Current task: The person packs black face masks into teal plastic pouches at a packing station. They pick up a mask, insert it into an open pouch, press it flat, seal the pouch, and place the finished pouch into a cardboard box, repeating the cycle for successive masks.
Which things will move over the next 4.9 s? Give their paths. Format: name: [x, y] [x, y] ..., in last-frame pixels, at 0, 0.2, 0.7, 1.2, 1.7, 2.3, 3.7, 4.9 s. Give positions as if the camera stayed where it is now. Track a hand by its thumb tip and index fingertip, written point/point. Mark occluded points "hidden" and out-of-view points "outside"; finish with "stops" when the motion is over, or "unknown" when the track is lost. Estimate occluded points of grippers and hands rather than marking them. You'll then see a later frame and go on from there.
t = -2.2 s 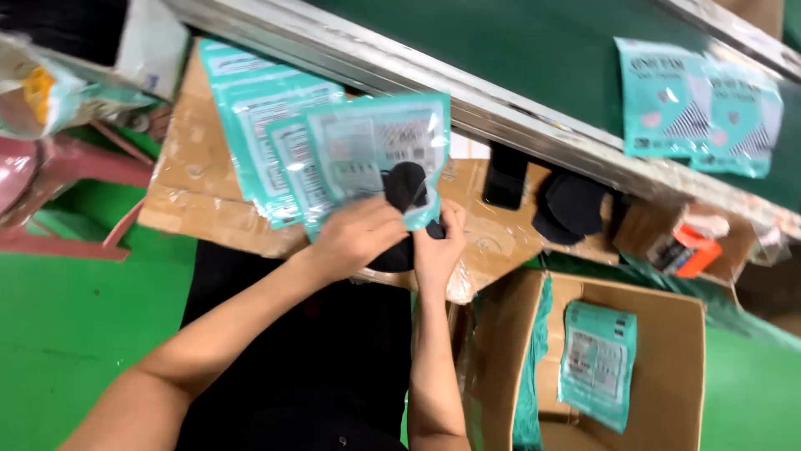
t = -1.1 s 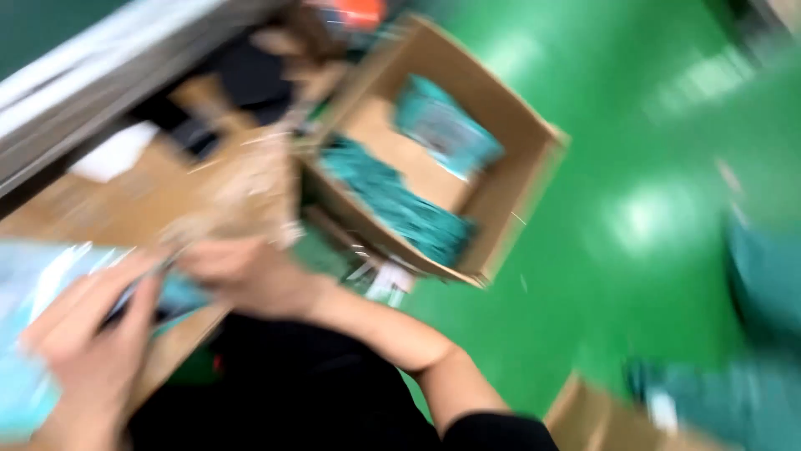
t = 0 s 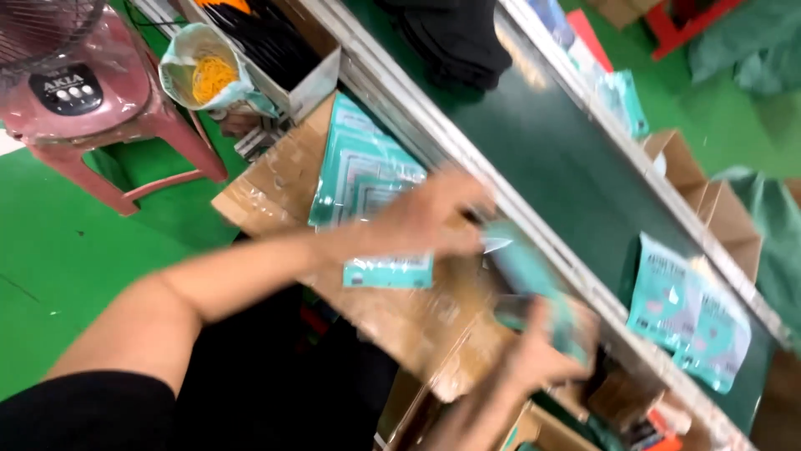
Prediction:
teal plastic pouch: [532, 282] [595, 258] [637, 285] stops
teal plastic pouch: [389, 238] [389, 238] [389, 238] [389, 238] [389, 238] [389, 238] [447, 207] [439, 300]
stack of black face masks: [457, 44] [430, 80] [487, 283] [452, 281] [438, 283] [432, 295] [420, 277] [408, 289]
left hand: [464, 232]/[480, 199] [420, 99]/[447, 74] [441, 303]/[489, 252] [413, 308]/[444, 247] [417, 313]/[443, 258] [414, 315]/[436, 257] [405, 271]/[404, 250] [429, 302]/[431, 291]
right hand: [538, 299]/[556, 300] [542, 273]/[587, 260] [465, 306]/[495, 293] [422, 311]/[477, 298] [444, 312]/[474, 289] [410, 314]/[462, 295] [432, 281]/[443, 278] [454, 335]/[473, 326]

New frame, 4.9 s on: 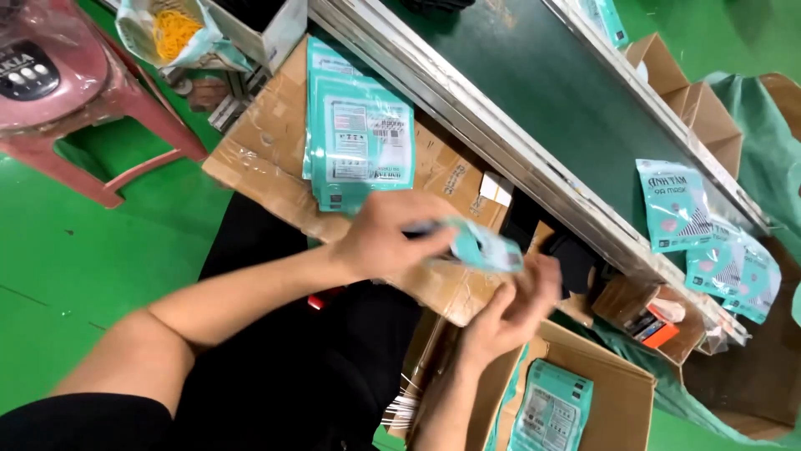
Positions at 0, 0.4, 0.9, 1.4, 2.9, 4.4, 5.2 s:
teal plastic pouch: [469, 244] [445, 334] [476, 344] [713, 152] [725, 172] stops
teal plastic pouch: [363, 148] [363, 148] [363, 148] [363, 148] [368, 110] [436, 207] [451, 242]
stack of black face masks: [432, 236] [420, 317] [435, 318] hidden hidden hidden hidden
stack of black face masks: hidden hidden [553, 74] [536, 56] [401, 188] hidden [451, 229]
left hand: [456, 244]/[456, 231] [439, 264]/[427, 260] [475, 285]/[469, 277] [536, 76]/[545, 67] [382, 180]/[393, 158] [466, 200]/[471, 178] [459, 203]/[456, 192]
right hand: [483, 273]/[504, 262] [528, 294]/[518, 298] [496, 293]/[495, 288] [594, 193]/[642, 175] [428, 185]/[426, 180] [465, 225]/[475, 213] [506, 231]/[504, 228]

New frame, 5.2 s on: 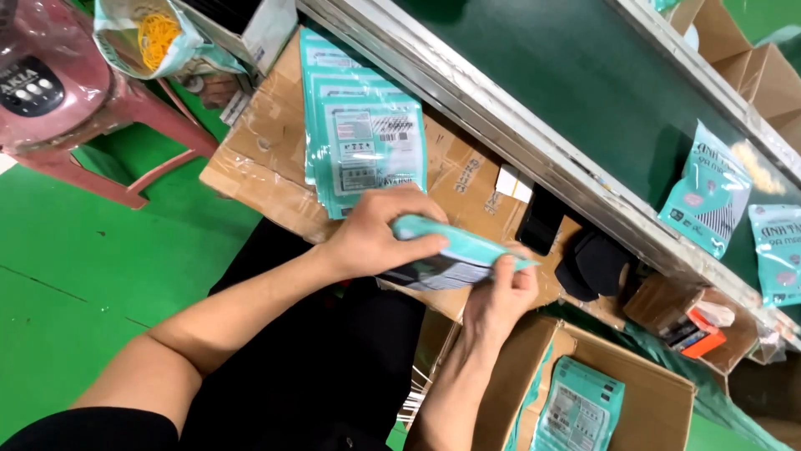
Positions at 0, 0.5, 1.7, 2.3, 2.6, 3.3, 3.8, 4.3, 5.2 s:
teal plastic pouch: [451, 254] [644, 156] [732, 187] stops
teal plastic pouch: [373, 150] [373, 150] [373, 150] [373, 150] [373, 150] [366, 151] [403, 165] [450, 156] [468, 187]
stack of black face masks: hidden outside [506, 258] [499, 281] [481, 248] [486, 248] [404, 231] [429, 243] [483, 184]
left hand: [440, 235]/[437, 222] outside [441, 261]/[461, 218] [460, 236]/[469, 225] [439, 273]/[477, 192] [378, 217]/[388, 202] [395, 220]/[410, 202] [435, 214]/[437, 204] [451, 299]/[463, 286]
right hand: [501, 255]/[500, 251] [596, 215]/[643, 203] [499, 264]/[550, 249] [513, 292]/[530, 279] [477, 262]/[528, 249] [490, 258]/[501, 248] [427, 223]/[445, 210] [448, 229]/[464, 222] [478, 252]/[481, 243]

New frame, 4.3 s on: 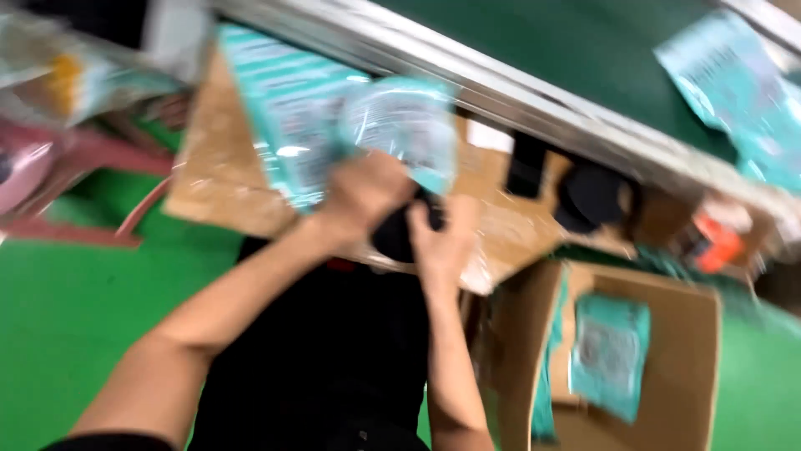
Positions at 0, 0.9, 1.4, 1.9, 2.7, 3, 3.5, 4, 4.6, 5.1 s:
teal plastic pouch: [398, 135] [428, 162] [420, 231] [412, 247] [620, 151] [619, 120] stops
teal plastic pouch: [300, 144] [300, 144] [300, 144] [300, 144] [300, 144] [300, 144] [300, 144] [300, 144] [278, 164] [280, 163]
stack of black face masks: [403, 228] [445, 154] [399, 245] [396, 253] hidden hidden hidden hidden hidden hidden
stack of black face masks: hidden hidden hidden [435, 1] [464, 9] [495, 244] [406, 228] [403, 234] [429, 211] [351, 231]
left hand: [399, 198]/[398, 188] [436, 281]/[446, 264] [401, 198]/[400, 179] [400, 209]/[396, 194] [471, 25]/[485, 5] [467, 227]/[486, 206] [395, 249]/[411, 176] [388, 248]/[397, 178] [317, 208]/[322, 197] [331, 205]/[331, 196]
right hand: [419, 209]/[433, 198] [455, 226]/[457, 215] [491, 228]/[506, 215] [480, 229]/[477, 230] [560, 184]/[602, 154] [505, 222]/[525, 194] [408, 236]/[452, 198] [392, 243]/[451, 195] [448, 224]/[461, 210] [378, 220]/[382, 214]

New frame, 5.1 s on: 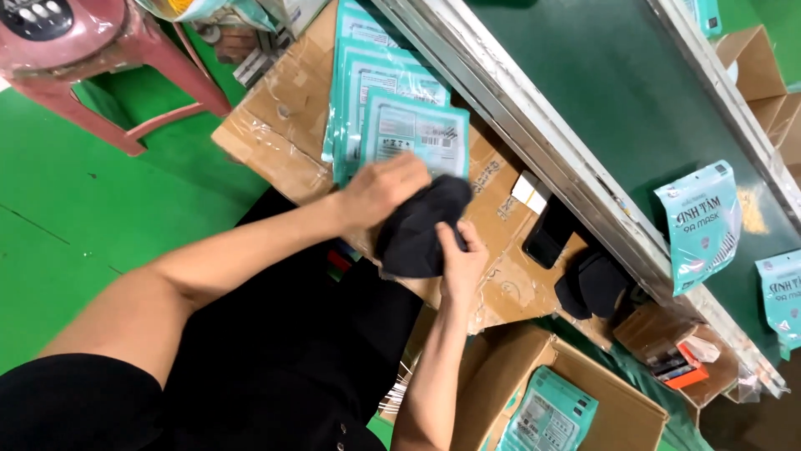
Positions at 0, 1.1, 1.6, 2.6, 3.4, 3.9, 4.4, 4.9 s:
teal plastic pouch: [416, 144] [483, 162] [492, 229] [510, 274] [720, 229] stops
teal plastic pouch: [357, 125] [357, 125] [357, 125] [357, 125] [357, 125] [357, 125] [357, 125] [404, 127]
stack of black face masks: [423, 228] [496, 160] [500, 194] [511, 283] hidden hidden hidden hidden
stack of black face masks: hidden hidden hidden [638, 74] [615, 50] [514, 241] [492, 255] [503, 239]
left hand: [419, 198]/[423, 191] [471, 245]/[478, 226] [520, 257]/[532, 241] [526, 256]/[519, 247] [590, 68]/[613, 55] [481, 248]/[525, 198] [461, 261]/[502, 186] [407, 193]/[412, 185]
right hand: [442, 227]/[446, 224] [480, 225]/[479, 215] [504, 265]/[519, 261] [551, 281]/[551, 277] [561, 265]/[576, 252] [494, 251]/[535, 234] [469, 259]/[550, 236] [508, 253]/[518, 244]

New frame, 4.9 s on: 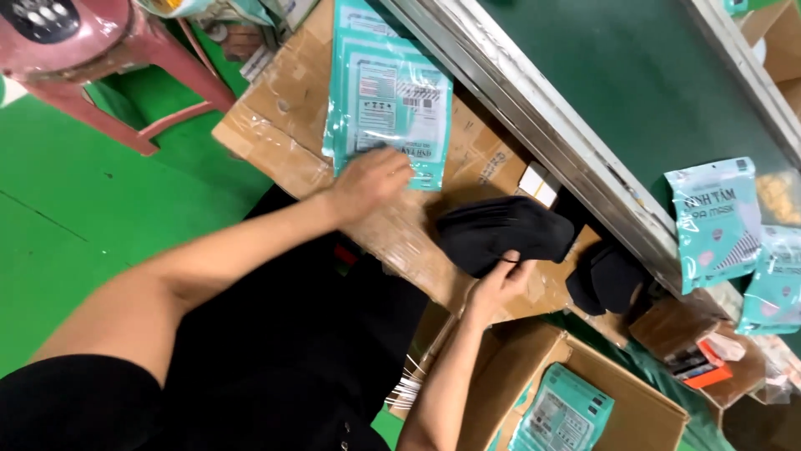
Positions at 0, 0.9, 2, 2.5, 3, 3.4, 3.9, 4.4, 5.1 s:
teal plastic pouch: [397, 119] [490, 130] [546, 226] [510, 256] [502, 281] [599, 268] [689, 258] outside [779, 231]
stack of black face masks: [503, 234] [464, 210] [518, 233] [499, 268] [481, 277] [571, 256] [664, 252] hidden hidden
stack of black face masks: hidden hidden hidden [610, 66] [610, 66] [610, 66] [582, 59] [569, 65] [453, 240]
left hand: [405, 189]/[410, 180] [442, 196]/[435, 171] [504, 208]/[508, 195] [487, 208]/[492, 198] [519, 255]/[519, 243] [562, 184]/[586, 145] [582, 71]/[622, 44] [567, 57]/[581, 42] [450, 257]/[487, 196]
right hand: [509, 249]/[519, 240] [483, 210]/[493, 209] [553, 260]/[591, 252] [562, 269]/[561, 264] [545, 291]/[545, 285] [631, 283]/[636, 288] [787, 287]/outside [784, 264]/outside [465, 251]/[521, 224]

